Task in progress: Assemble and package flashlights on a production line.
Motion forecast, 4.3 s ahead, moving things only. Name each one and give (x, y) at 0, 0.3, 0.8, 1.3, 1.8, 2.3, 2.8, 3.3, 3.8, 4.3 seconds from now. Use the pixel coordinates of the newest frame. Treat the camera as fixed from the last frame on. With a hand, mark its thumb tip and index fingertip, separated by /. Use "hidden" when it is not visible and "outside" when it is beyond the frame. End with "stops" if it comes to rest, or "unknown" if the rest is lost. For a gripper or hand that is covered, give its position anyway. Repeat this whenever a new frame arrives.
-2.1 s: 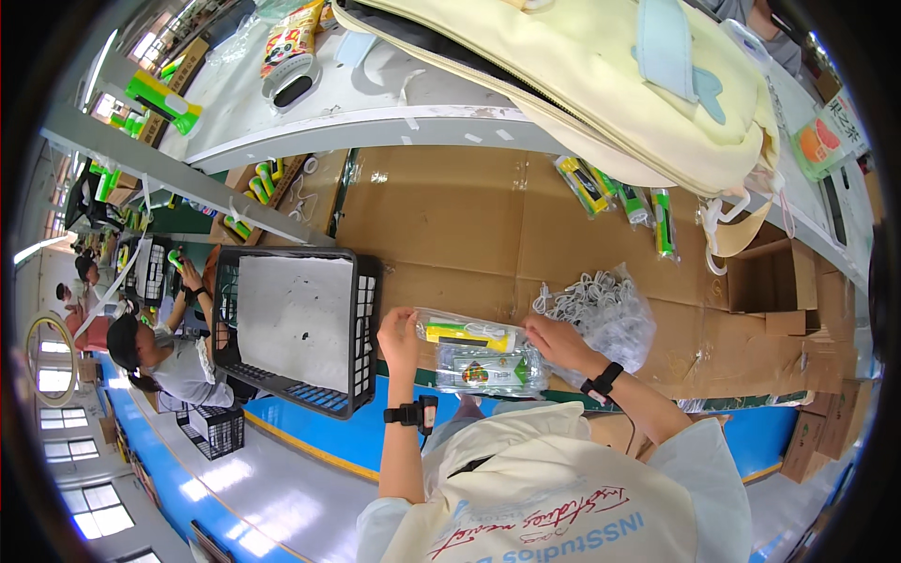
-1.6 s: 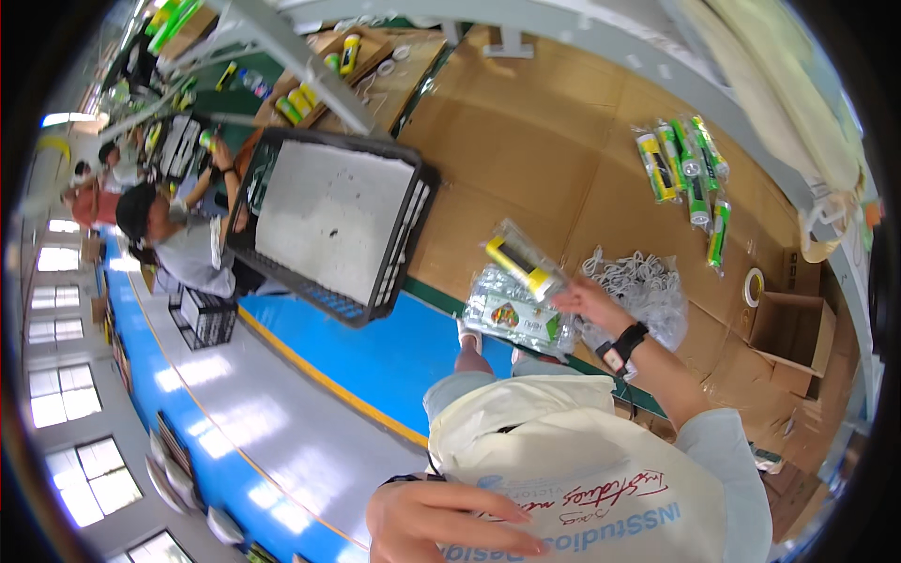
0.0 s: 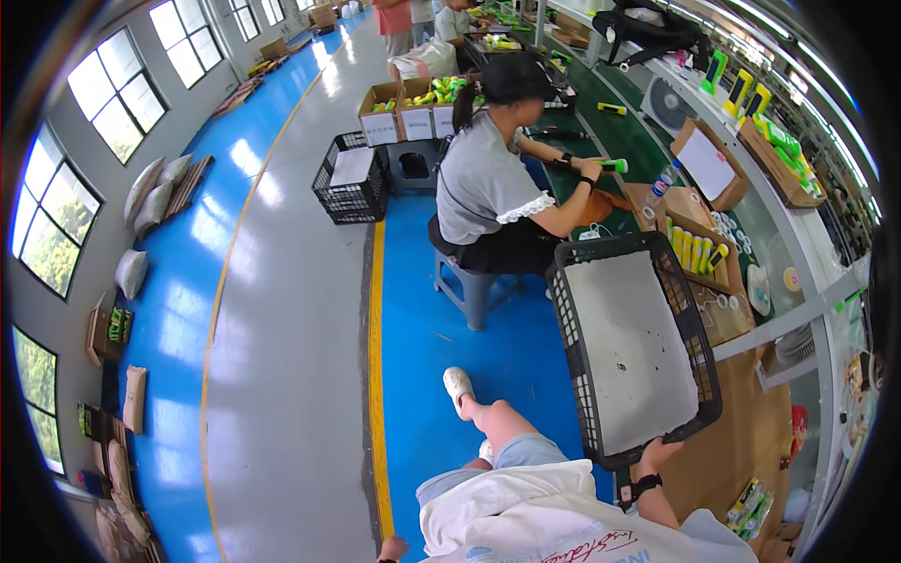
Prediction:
left hand: (403, 544)/(400, 542) (412, 533)/(409, 532) (433, 422)/(434, 420) (409, 433)/(418, 434) (415, 430)/(420, 429) (424, 432)/(427, 427) (427, 437)/(430, 435) (433, 441)/(436, 439) (429, 449)/(431, 447) (452, 440)/(456, 440)

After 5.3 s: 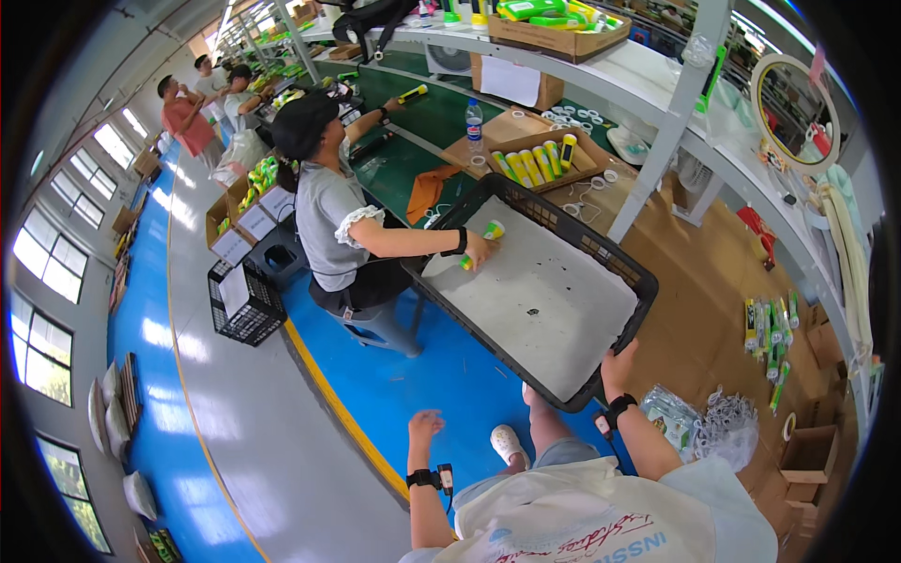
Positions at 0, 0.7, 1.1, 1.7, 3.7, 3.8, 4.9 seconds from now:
yellow flashlight with green trim: (483, 243) (479, 246) (479, 248) (495, 207) (499, 228) (498, 226) (486, 225)
roll of white tape: (794, 113) (794, 113) (806, 130) (764, 71) (829, 159) (837, 149) (827, 164)
left hand: (436, 417)/(439, 414) (478, 283)/(462, 265) (481, 269)/(467, 252) (491, 217)/(505, 223) (511, 232)/(514, 223) (509, 231)/(512, 220) (495, 223)/(500, 215)
right hand: (612, 350)/(633, 335) (681, 257)/(688, 246) (707, 143)/(720, 136) (604, 201)/(602, 203) (510, 235)/(514, 227) (508, 234)/(512, 224) (512, 221)/(515, 217)

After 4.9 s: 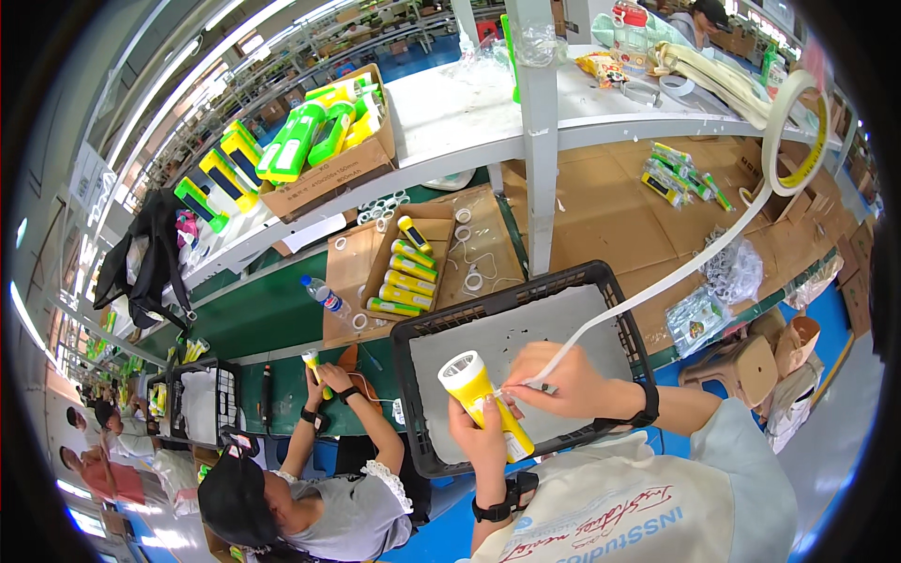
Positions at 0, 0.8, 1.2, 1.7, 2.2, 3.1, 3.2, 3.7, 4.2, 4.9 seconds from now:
yellow flashlight with green trim: (486, 408) (476, 402) (476, 421) (559, 395) (692, 359) (667, 296) stops
roll of white tape: (795, 132) (795, 118) (721, 117) (541, 117) stops
clear plastic bag: hidden hidden hidden hidden hidden hidden hidden (679, 324) (683, 327) (754, 280)
left hand: (485, 395)/(478, 383) (462, 383)/(472, 385) (462, 402)/(471, 403) (549, 374)/(553, 380) (683, 342)/(678, 348) (660, 308)/(652, 296) (660, 305)/(652, 293) (687, 352)/(687, 334) (692, 348)/(689, 331) (741, 307)/(738, 305)
right hand: (515, 392)/(514, 387) (563, 155)/(563, 153) (542, 145)/(552, 136) (633, 220)/(637, 206) (868, 355)/(871, 335) (705, 347)/(699, 327) (707, 345)/(699, 330) (702, 341)/(696, 330) (698, 329)/(693, 327) (761, 256)/(759, 258)

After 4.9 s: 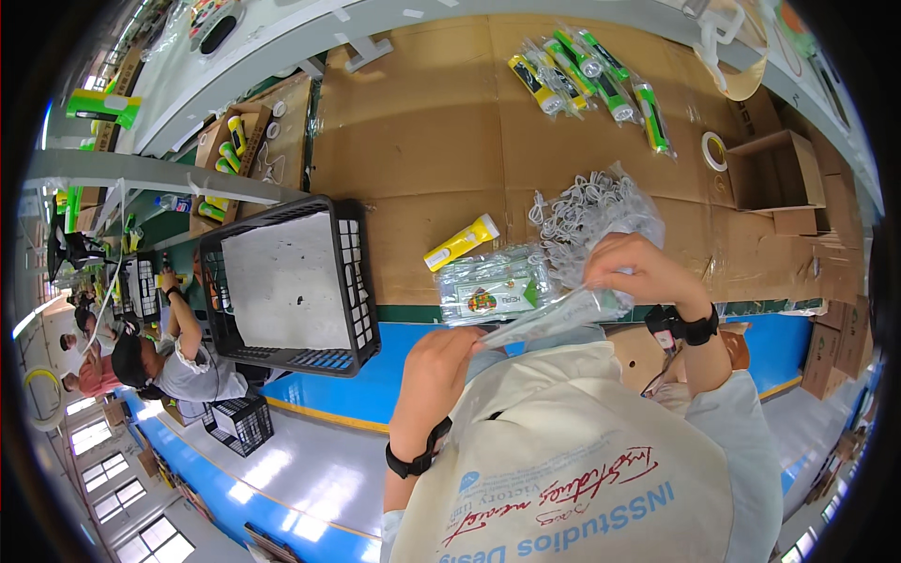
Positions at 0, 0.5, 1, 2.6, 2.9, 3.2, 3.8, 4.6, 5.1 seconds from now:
yellow flashlight with green trim: (462, 243) (462, 243) (462, 243) (394, 345) (442, 312) (462, 272) (452, 267) (349, 295) (447, 267)
clear plastic bag: (542, 318) (397, 368) (344, 385) (327, 360) (403, 317) (449, 271) (442, 263) (340, 297) (444, 263)
left hand: (475, 346)/(477, 338) (445, 359)/(443, 353) (425, 367)/(412, 357) (390, 367)/(382, 359) (429, 337)/(415, 329) (447, 284)/(448, 272) (434, 279)/(431, 278) (374, 290)/(375, 288) (383, 321)/(371, 302)
right hand: (596, 285)/(595, 283) (530, 314)/(515, 291) (444, 367)/(432, 354) (427, 337)/(399, 322) (472, 308)/(453, 297) (490, 254)/(473, 247) (481, 236)/(471, 229) (411, 286)/(409, 275) (510, 241)/(514, 247)

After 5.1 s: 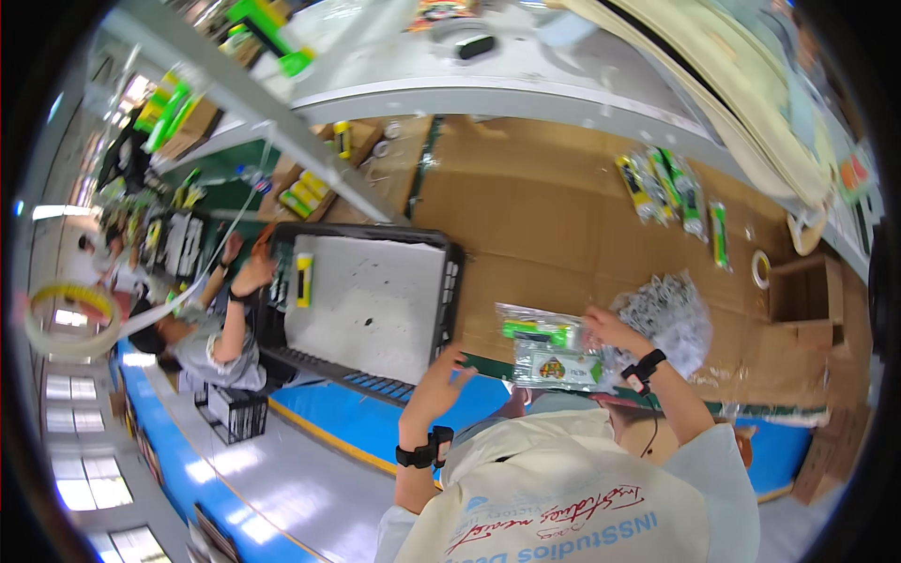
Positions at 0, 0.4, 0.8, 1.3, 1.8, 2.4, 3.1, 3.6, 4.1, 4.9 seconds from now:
yellow flashlight with green trim: (538, 331) (617, 208) stops
roll of white tape: (70, 321) (70, 321) (70, 321) hidden (56, 327) (51, 342) (58, 309) (54, 343) (77, 302) (77, 302)
clear plastic bag: (538, 327) (617, 208) stops
green flashlight with yellow trim: (304, 280) (304, 280) (304, 280) (315, 277) (272, 307) (226, 330) (247, 328) (271, 310) (307, 342) (476, 419)
left hand: (468, 366)/(457, 346) (436, 356)/(431, 345) (337, 288)/(322, 281) (340, 293)/(322, 287) (296, 300)/(317, 289) (252, 321)/(282, 300) (285, 314)/(285, 299) (294, 293)/(294, 290) (334, 324)/(334, 324) (492, 395)/(487, 392)
right hand: (583, 320)/(584, 325) (681, 261)/(675, 258) (537, 256)/(546, 238) (350, 110)/(356, 104) (312, 239)/(319, 244) (271, 326)/(278, 332) (293, 317)/(295, 313) (287, 326)/(285, 316) (449, 327)/(444, 322) (584, 359)/(585, 335)

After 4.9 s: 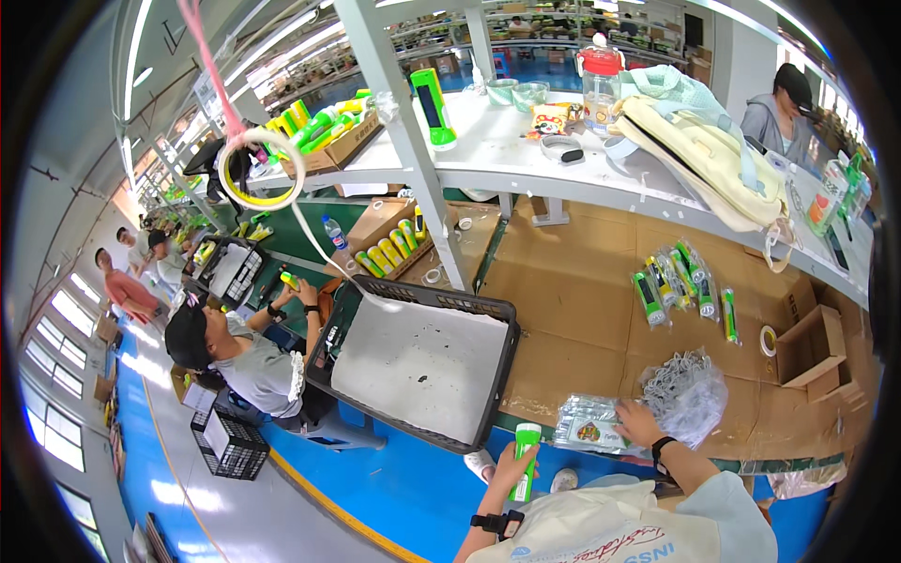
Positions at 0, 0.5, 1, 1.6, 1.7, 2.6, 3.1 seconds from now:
green flashlight with yellow trim: (524, 462) (544, 416) (552, 390) (554, 398) (557, 395) (575, 376) (575, 376)
clear plastic bag: hidden hidden hidden (596, 425) (662, 378) (596, 438) (593, 420)
left hand: (537, 446)/(530, 447) (554, 404)/(540, 403) (555, 410)/(534, 387) (558, 415)/(539, 390) (559, 416)/(539, 391) (553, 422)/(551, 423) (555, 427)/(554, 423)
right hand: (616, 430)/(618, 408) (592, 452)/(590, 435) (591, 455)/(590, 433) (630, 425)/(631, 412) (654, 408)/(666, 399) (616, 421)/(621, 428) (623, 387)/(626, 370)

